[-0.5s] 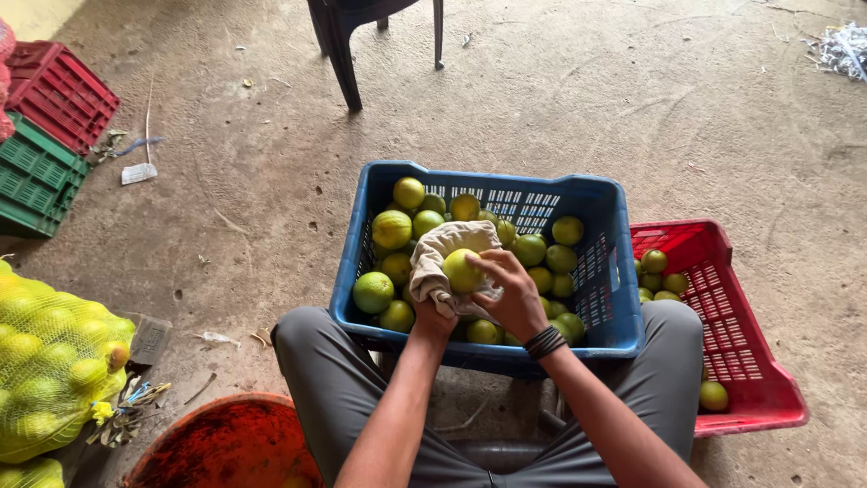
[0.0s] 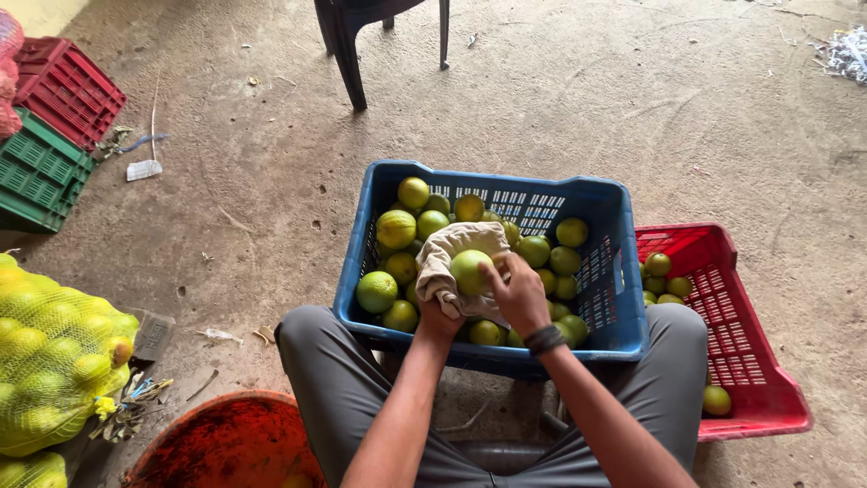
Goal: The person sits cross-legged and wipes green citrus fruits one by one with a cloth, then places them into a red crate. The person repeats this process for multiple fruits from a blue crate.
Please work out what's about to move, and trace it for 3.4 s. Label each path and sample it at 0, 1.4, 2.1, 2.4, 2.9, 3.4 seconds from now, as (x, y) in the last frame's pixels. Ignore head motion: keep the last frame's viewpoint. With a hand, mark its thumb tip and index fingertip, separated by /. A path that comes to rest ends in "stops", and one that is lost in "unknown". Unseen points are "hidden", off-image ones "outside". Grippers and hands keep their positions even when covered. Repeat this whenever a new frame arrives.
left hand: (429, 262)/(450, 251) (444, 276)/(453, 256) (425, 253)/(446, 243) (435, 264)/(455, 258) (435, 257)/(451, 246) (426, 261)/(448, 251)
right hand: (480, 265)/(493, 263) (481, 289)/(494, 251) (479, 292)/(479, 254) (481, 272)/(499, 279) (469, 293)/(485, 250) (479, 291)/(498, 242)

